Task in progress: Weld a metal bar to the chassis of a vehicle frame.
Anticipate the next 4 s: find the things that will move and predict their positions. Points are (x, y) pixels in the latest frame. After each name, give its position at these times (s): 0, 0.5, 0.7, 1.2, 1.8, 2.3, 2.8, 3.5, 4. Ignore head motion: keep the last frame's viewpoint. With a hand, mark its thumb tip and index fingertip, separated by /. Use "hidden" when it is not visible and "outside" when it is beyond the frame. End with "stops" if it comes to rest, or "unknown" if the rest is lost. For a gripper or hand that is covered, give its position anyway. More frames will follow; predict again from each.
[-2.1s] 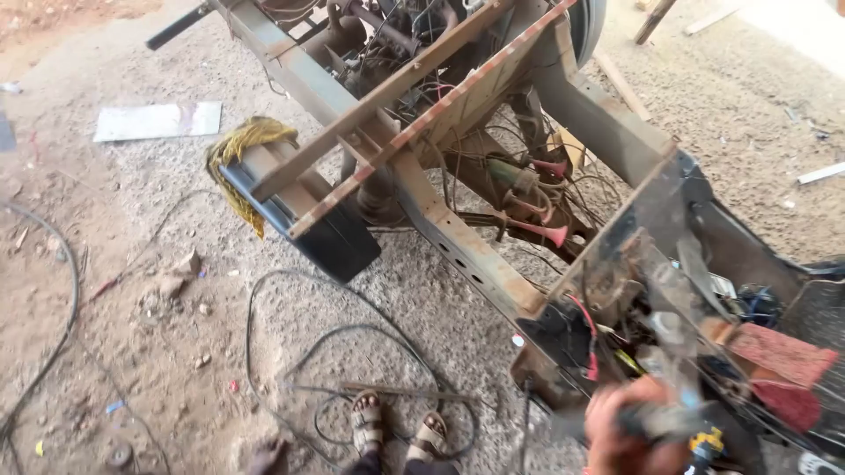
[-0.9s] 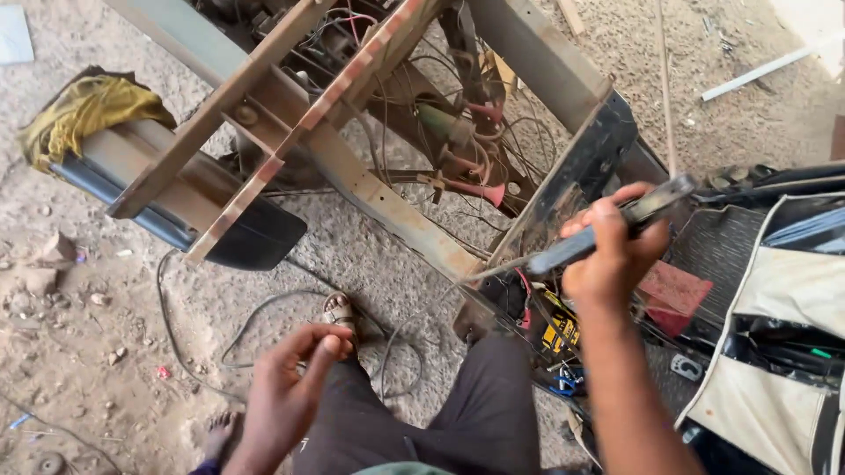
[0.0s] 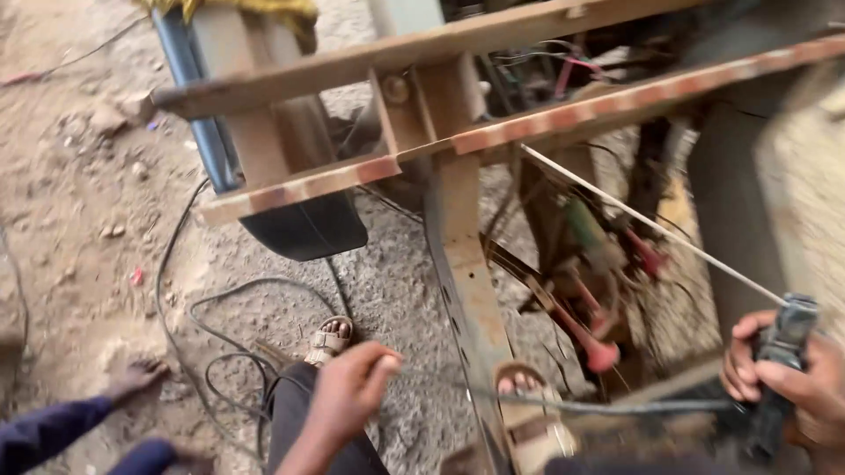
welding electrode holder with rod and cable: (779, 369) (626, 318) (654, 338) (553, 352) (527, 342) (525, 344) (555, 330) (582, 315) (563, 319)
left hand: (396, 361)/(397, 357) (533, 361)/(535, 361) (551, 355)/(552, 350) (558, 369)/(558, 344) (538, 356)/(539, 340) (536, 361)/(539, 350) (564, 376)/(551, 345) (549, 357)/(546, 349) (532, 346)/(532, 344)
right hand: (769, 363)/(752, 340) (619, 352)/(615, 322) (623, 366)/(617, 333) (540, 361)/(540, 334) (517, 349)/(526, 328) (516, 352)/(527, 329) (536, 344)/(538, 332) (565, 310)/(563, 310) (543, 329)/(550, 326)

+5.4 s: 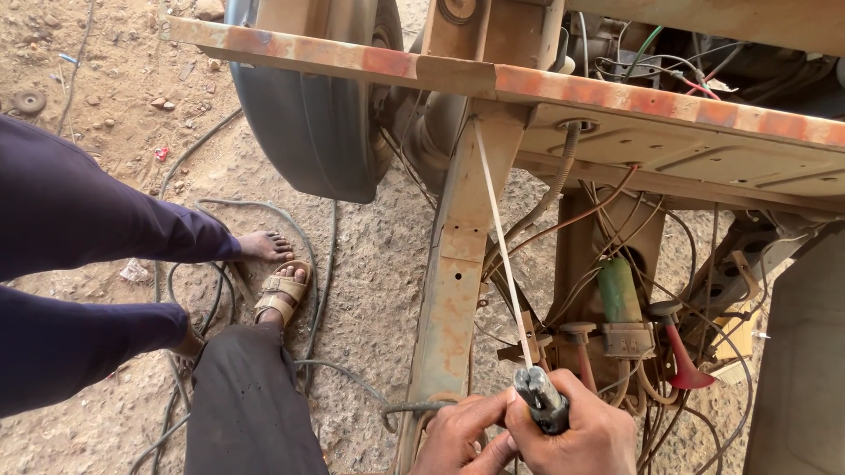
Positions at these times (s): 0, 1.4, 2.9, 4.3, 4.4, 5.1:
welding electrode holder with rod and cable: (543, 400) (593, 394) (550, 397) (494, 404) stops
left hand: (523, 437)/(521, 388) (534, 449)/(540, 384) (524, 448)/(529, 412) (493, 428)/(502, 418) (494, 425)/(501, 417) (492, 425)/(489, 422)
right hand: (511, 391)/(531, 377) (559, 392)/(561, 396) (517, 393)/(534, 387) (486, 414)/(498, 386) stops

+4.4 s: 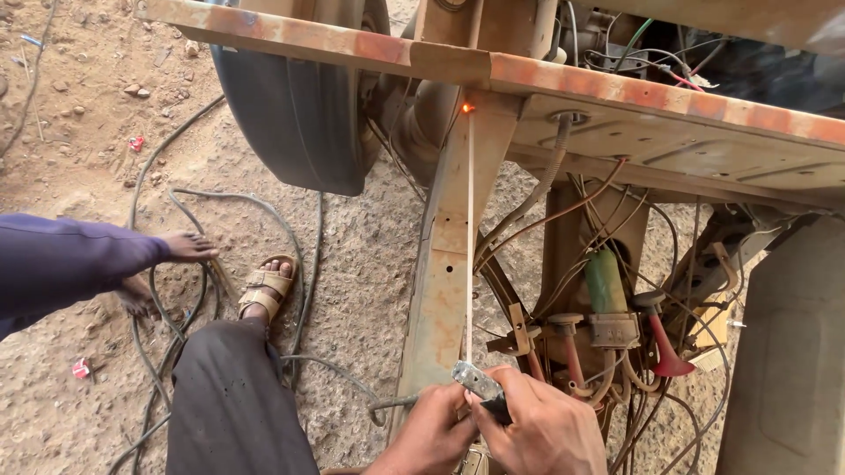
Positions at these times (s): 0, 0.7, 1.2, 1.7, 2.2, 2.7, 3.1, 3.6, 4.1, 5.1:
left hand: (483, 413)/(490, 404) (481, 412)/(478, 410) (483, 409)/(474, 407) (484, 415)/(475, 418) (486, 412)/(485, 407) (485, 414)/(486, 414) (486, 413)/(487, 409) (486, 411)/(484, 416) stops

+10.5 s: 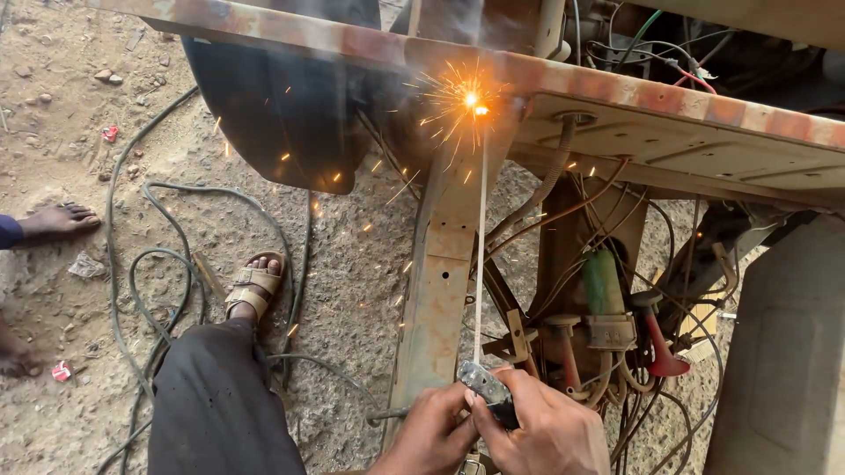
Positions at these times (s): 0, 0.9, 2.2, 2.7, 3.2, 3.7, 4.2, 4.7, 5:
left hand: (487, 412)/(484, 411) (488, 408)/(484, 407) (486, 412)/(485, 404) (486, 409)/(483, 403) (489, 414)/(485, 412) (486, 408)/(491, 394) (491, 417)/(486, 415) (490, 410)/(488, 402) (487, 411)/(484, 410)

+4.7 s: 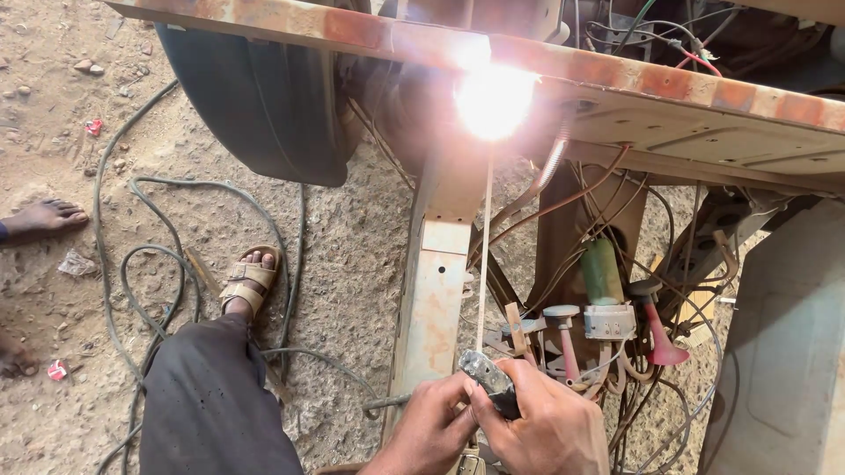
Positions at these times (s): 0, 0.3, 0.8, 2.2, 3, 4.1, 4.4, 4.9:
welding electrode holder with rod and cable: (490, 381) (491, 380) (493, 383) (496, 383) (506, 383) (516, 426) (630, 434) (593, 414)
left hand: (487, 401)/(485, 393) (484, 401)/(481, 400) (488, 406)/(491, 395) (491, 401)/(490, 397) (494, 406)/(494, 389) (493, 432)/(510, 394) (572, 471)/(579, 428) outside/(295, 2)
right hand: (473, 390)/(497, 359) (474, 389)/(495, 358) (471, 388)/(500, 363) (472, 385)/(503, 359) (477, 384)/(501, 364) (487, 427)/(500, 402) (577, 435)/(604, 402) (553, 404)/(579, 398)

